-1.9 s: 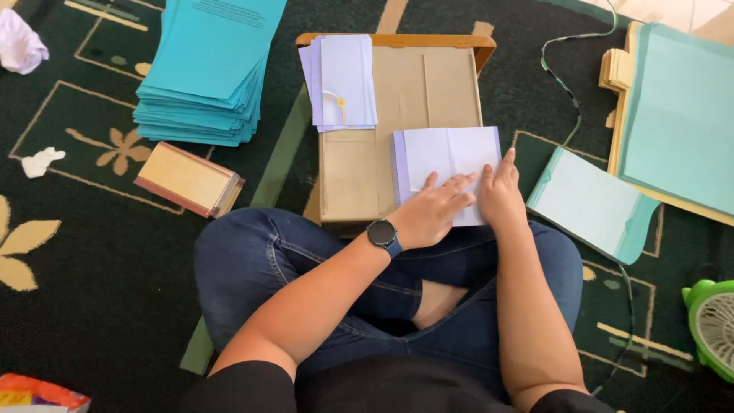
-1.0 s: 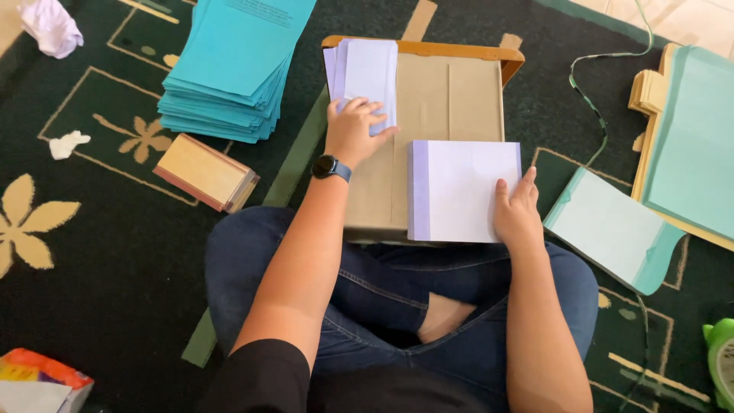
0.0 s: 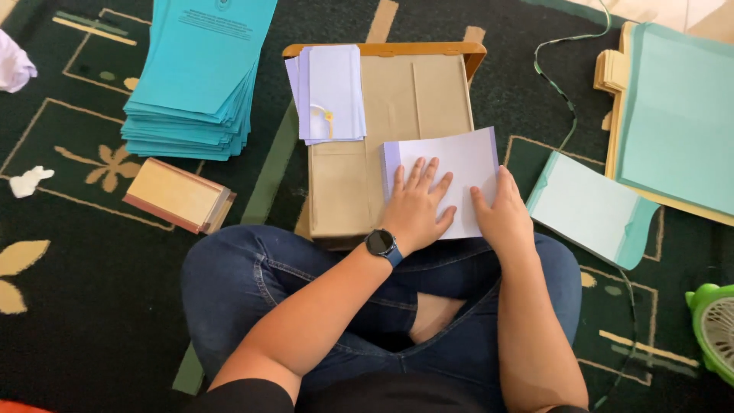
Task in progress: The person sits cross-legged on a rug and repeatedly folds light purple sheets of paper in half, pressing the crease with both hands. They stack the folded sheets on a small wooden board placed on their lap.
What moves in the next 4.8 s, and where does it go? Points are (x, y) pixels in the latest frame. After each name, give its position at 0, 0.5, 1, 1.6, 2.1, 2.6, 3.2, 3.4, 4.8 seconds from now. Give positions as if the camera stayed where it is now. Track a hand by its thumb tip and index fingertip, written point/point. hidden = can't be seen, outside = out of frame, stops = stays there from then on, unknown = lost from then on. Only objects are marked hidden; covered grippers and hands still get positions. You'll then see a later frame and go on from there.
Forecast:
light purple paper sheet: (445, 184) (427, 183) (423, 192) (421, 194) (421, 192) (421, 192) (421, 193) (421, 192) (435, 192)
left hand: (453, 209)/(450, 176) (419, 162)/(429, 159) (425, 188)/(425, 156) (422, 187)/(415, 154) stops
right hand: (475, 188)/(501, 169) (450, 194)/(441, 194) (440, 223)/(431, 192) (431, 202)/(436, 169) (430, 197)/(436, 163) (429, 201)/(434, 167) (427, 185)/(433, 153) (426, 191)/(434, 159) (467, 165)/(495, 149)

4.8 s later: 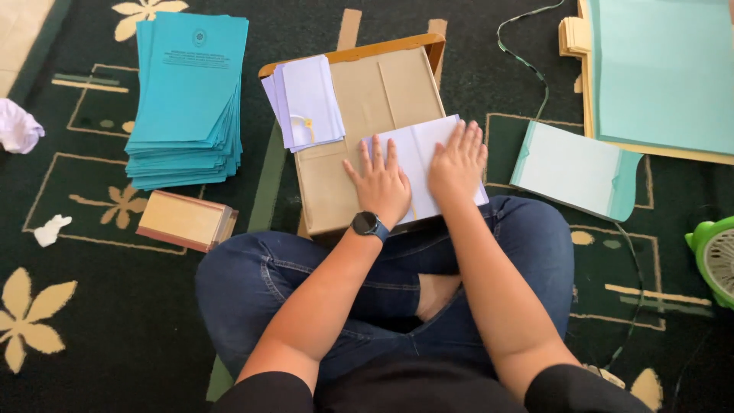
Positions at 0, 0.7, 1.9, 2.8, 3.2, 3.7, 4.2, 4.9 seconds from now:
light purple paper sheet: (413, 173) (416, 168) (309, 100) stops
light purple paper sheet: hidden hidden (424, 169) (421, 168) (421, 165) (404, 166) (407, 173) (408, 174)
left hand: (398, 171)/(391, 142) (451, 214)/(438, 199) (363, 134)/(343, 105) (436, 197)/(421, 159) (434, 196)/(419, 159) (397, 158)/(386, 131) (403, 172)/(402, 147) (400, 172)/(391, 145)
right hand: (439, 144)/(463, 125) (462, 147)/(461, 155) (462, 147)/(466, 155) (458, 151)/(463, 157) (452, 168)/(466, 144) (425, 181)/(419, 178) (430, 193)/(418, 180) (414, 175)/(409, 147)

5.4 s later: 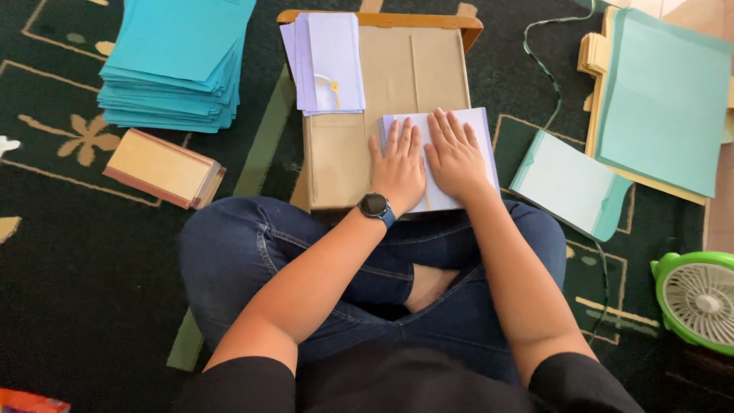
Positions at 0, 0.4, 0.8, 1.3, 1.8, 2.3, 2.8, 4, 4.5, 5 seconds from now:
light purple paper sheet: (423, 162) (425, 161) (425, 163) (426, 163) (428, 163) (428, 162) (437, 150) (335, 62) stops
left hand: (420, 158)/(416, 128) (420, 158)/(419, 128) (418, 158)/(414, 128) (418, 159)/(413, 128) (415, 159)/(410, 128) (412, 161)/(410, 127) (465, 200)/(450, 145) (366, 100)/(338, 76) (450, 181)/(448, 143) (459, 185)/(447, 147)
right hand: (426, 148)/(431, 117) (435, 157)/(457, 129) (430, 155)/(440, 126) (424, 162)/(438, 131) (422, 148)/(442, 120) (459, 174)/(456, 164) (458, 163)/(455, 161) (480, 148)/(466, 149) (468, 153)/(459, 148) (473, 161)/(490, 151)

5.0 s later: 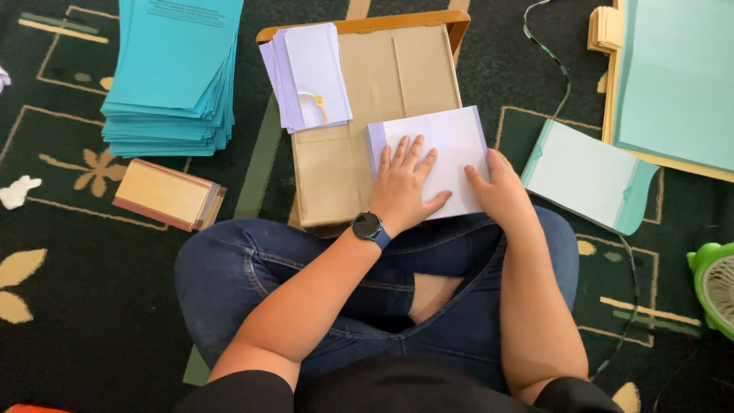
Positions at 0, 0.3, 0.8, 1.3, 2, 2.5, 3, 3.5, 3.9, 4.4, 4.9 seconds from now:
light purple paper sheet: (432, 163) (440, 164) (427, 163) (431, 162) (412, 169) (415, 171) (415, 172) (414, 173) (414, 172) (412, 173) (420, 171)
left hand: (449, 193)/(435, 153) (448, 180)/(431, 158) (442, 166)/(434, 163) (440, 164)/(432, 158) (400, 164)/(414, 136) (406, 163)/(406, 132) (405, 164)/(403, 131) (402, 163)/(400, 130) (402, 162)/(398, 131) (400, 163)/(392, 131) (424, 179)/(419, 149)
right hand: (464, 166)/(484, 152) (502, 148)/(474, 150) (477, 161)/(448, 172) (487, 156)/(473, 153) (439, 182)/(427, 177) (442, 185)/(424, 161) (419, 170)/(421, 140) (420, 171)/(421, 141) (410, 152)/(421, 119) (409, 138)/(421, 106) (462, 164)/(491, 136)

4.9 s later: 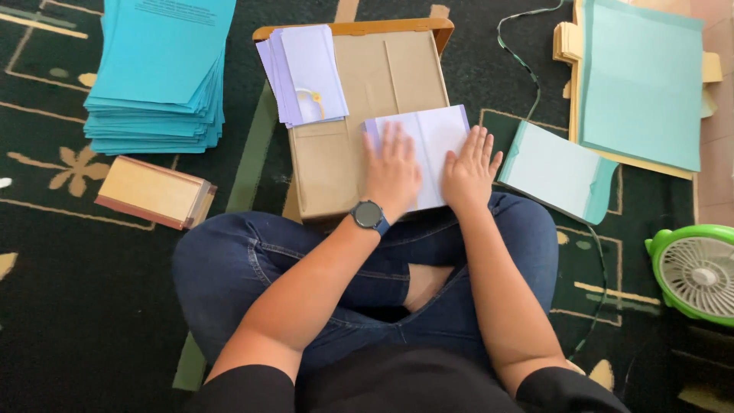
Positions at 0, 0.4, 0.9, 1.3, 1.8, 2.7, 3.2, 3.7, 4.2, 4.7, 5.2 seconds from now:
light purple paper sheet: (412, 162) (416, 162) (415, 162) (309, 49) (317, 72) stops
left hand: (417, 168)/(412, 139) (436, 215)/(444, 192) (411, 182)/(431, 165) (303, 86)/(321, 55) (363, 91)/(350, 89) (459, 132)/(458, 118) (466, 145)/(464, 118) (448, 179)/(432, 143) (446, 178)/(433, 146) (450, 155)/(436, 144) (423, 162)/(419, 143)
right hand: (450, 155)/(476, 128) (461, 160)/(485, 138) (460, 160)/(473, 139) (463, 157)/(460, 146) (466, 160)/(463, 148) (463, 156)/(465, 139) (463, 157)/(466, 141) (469, 160)/(477, 143) (484, 156)/(481, 143) (471, 155)/(453, 156) (513, 136)/(506, 120)

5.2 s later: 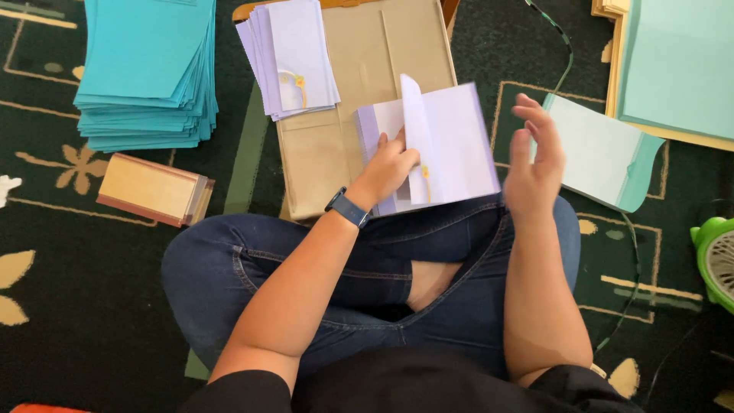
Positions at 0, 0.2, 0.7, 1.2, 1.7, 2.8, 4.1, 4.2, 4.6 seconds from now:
light purple paper sheet: (415, 143) (411, 147) (409, 155) (410, 157) (410, 156) (410, 158) (412, 159) (412, 158) (421, 152)
left hand: (422, 156)/(419, 132) (414, 157)/(414, 154) (410, 154)/(399, 120) (407, 153)/(398, 118) (406, 152)/(397, 118) (392, 157)/(388, 121) (394, 157)/(384, 120) (393, 154)/(385, 117) (447, 224)/(454, 176)
right hand: (522, 131)/(514, 111) (437, 165)/(424, 150) (439, 165)/(419, 147) (441, 161)/(419, 127) (434, 160)/(417, 126) (416, 126)/(433, 89) (409, 126)/(434, 91) (417, 144)/(444, 110) (467, 130)/(489, 117)

